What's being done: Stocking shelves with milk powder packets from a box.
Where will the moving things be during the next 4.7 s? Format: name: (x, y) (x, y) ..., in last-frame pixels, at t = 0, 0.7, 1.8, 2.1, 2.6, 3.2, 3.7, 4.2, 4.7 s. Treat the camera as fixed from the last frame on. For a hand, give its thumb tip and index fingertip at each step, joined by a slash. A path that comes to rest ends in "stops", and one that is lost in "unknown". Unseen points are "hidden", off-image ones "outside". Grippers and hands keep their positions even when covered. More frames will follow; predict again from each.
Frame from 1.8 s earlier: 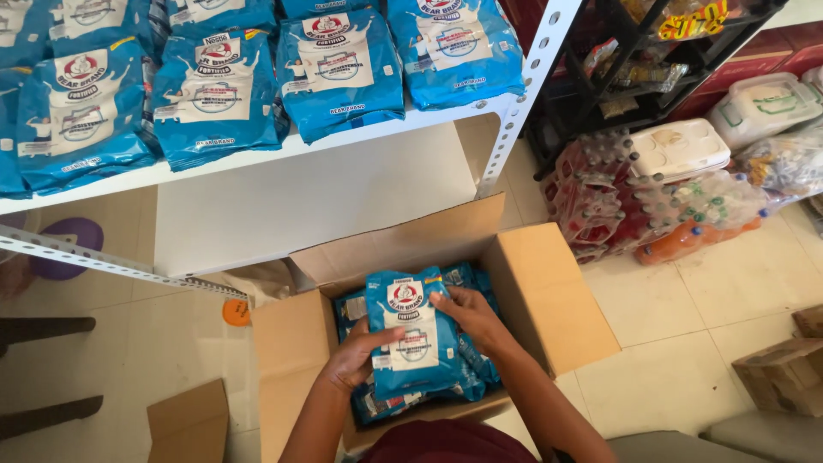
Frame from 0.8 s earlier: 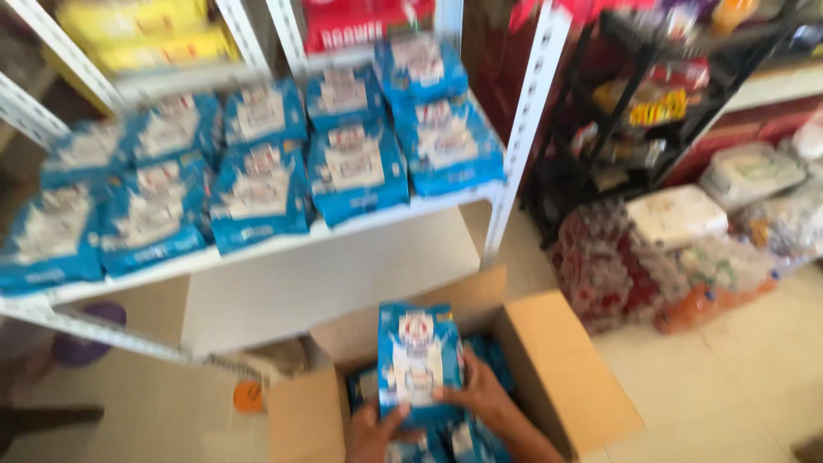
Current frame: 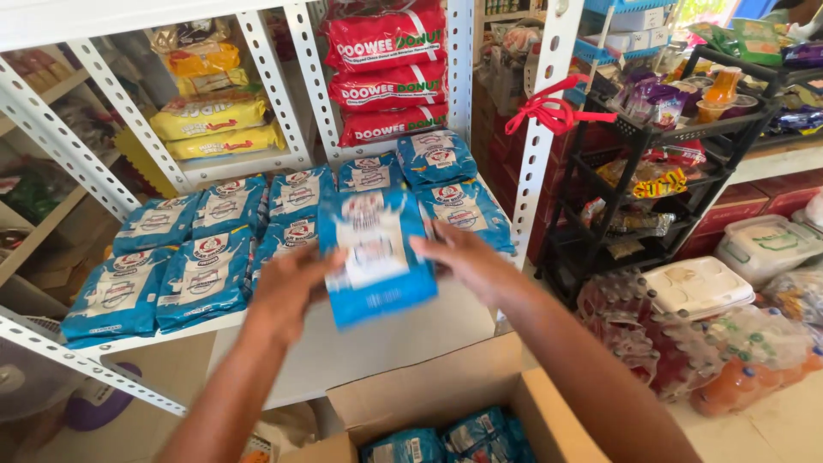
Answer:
blue Bear Brand milk powder packet: (374, 253) (361, 164) hidden hidden hidden hidden hidden (390, 217) (390, 217)
blue Bear Brand milk powder packet: hidden hidden outside outside outside (466, 458) (461, 453) (467, 456) (471, 452)
left hand: (343, 256)/(338, 245) (347, 165)/(342, 168) unknown
right hand: (415, 241)/(408, 230) (397, 163)/(409, 150) (489, 400)/(482, 391) outside outside outside outside/(476, 451) outside/(479, 445) outside/(477, 457)

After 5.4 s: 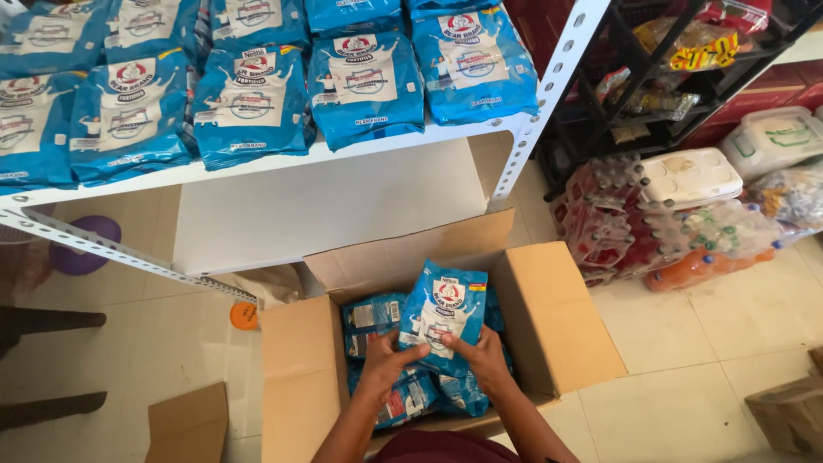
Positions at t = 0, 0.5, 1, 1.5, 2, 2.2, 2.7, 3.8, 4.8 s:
blue Bear Brand milk powder packet: (444, 316) (431, 310) (420, 304) (418, 299) (401, 280) (376, 218) (467, 37) (487, 49) hidden
left hand: (426, 348)/(421, 332) (420, 356)/(414, 334) (413, 356)/(401, 322) (418, 336)/(394, 298) (386, 282)/(377, 259) (349, 205)/(354, 190) (421, 36)/(412, 35) (452, 35)/outside (479, 190)/(459, 146)
right hand: (442, 338)/(443, 324) (438, 361)/(441, 325) (432, 359)/(434, 321) (430, 307)/(428, 292) (422, 273)/(415, 250) (447, 244)/(433, 217) (532, 92)/(533, 62) (495, 219)/(489, 204) (484, 365)/(486, 359)

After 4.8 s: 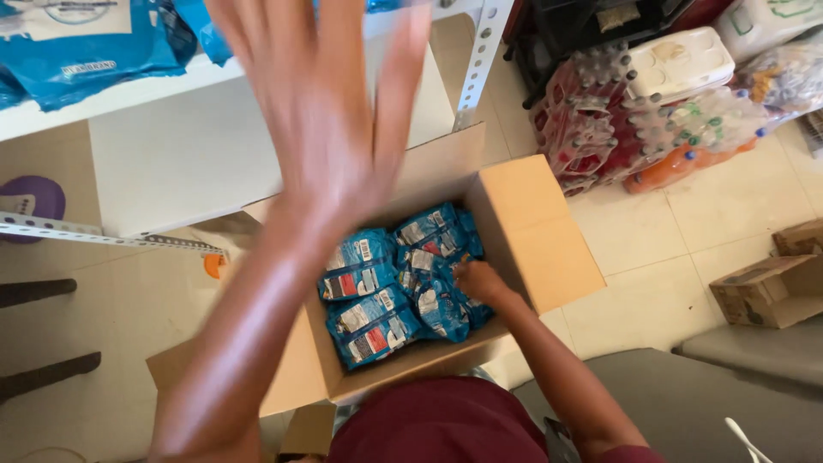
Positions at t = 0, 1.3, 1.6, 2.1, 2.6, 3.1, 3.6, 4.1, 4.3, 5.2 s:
blue Bear Brand milk powder packet: (445, 304) (413, 277) (398, 276) (413, 274) (415, 272) (405, 242) (401, 267) (413, 251) (390, 237) (385, 248)
left hand: (418, 73)/outside (416, 301)/(397, 256) (413, 299)/(385, 253) (407, 289)/(386, 254) (403, 251)/(388, 237) (362, 249)/(386, 237) (348, 248)/(398, 245) (406, 287)/(404, 261) (384, 268)/(388, 243) (393, 284)/(378, 247)
right hand: (453, 280)/(455, 274) (432, 298)/(418, 237) (431, 263)/(430, 244) (458, 220)/(452, 223) (433, 237)/(440, 232) (380, 261)/(393, 219) (412, 233)/(412, 228) (435, 214)/(426, 221) (429, 230)/(424, 200) (460, 266)/(467, 232)

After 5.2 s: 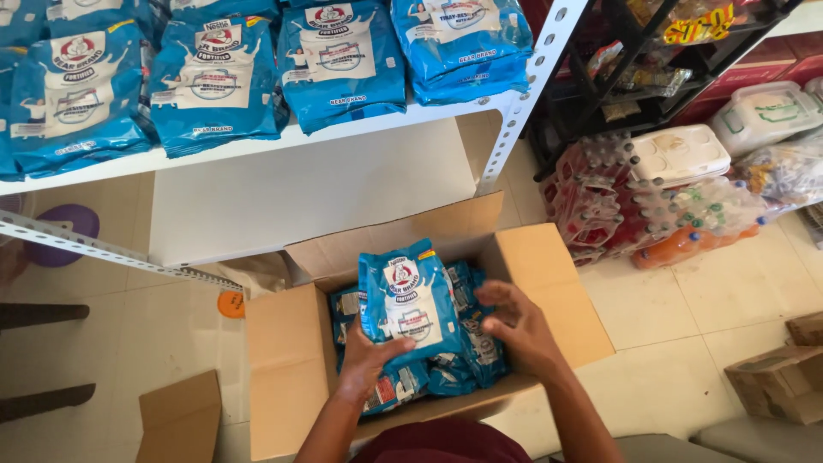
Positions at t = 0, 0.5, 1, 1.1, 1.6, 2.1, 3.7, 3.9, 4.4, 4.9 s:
blue Bear Brand milk powder packet: (409, 306) (422, 333) (411, 301) (404, 290) (351, 233) outside hidden hidden (326, 37) (326, 37)
blue Bear Brand milk powder packet: (345, 313) (345, 313) (345, 313) (345, 313) (345, 313) (345, 313) (345, 313) (361, 311) (373, 310) (374, 311)
left hand: (415, 341)/(403, 305) (386, 297)/(389, 292) (395, 326)/(385, 270) (385, 323)/(368, 253) (329, 257)/(299, 191) outside unknown
right hand: (478, 327)/(485, 295) (446, 310)/(436, 300) (430, 290)/(427, 276) (427, 292)/(422, 252) (400, 214)/(390, 185) outside (464, 239)/(453, 224) (445, 307)/(445, 292) (389, 318)/(402, 295) (369, 319)/(389, 297)

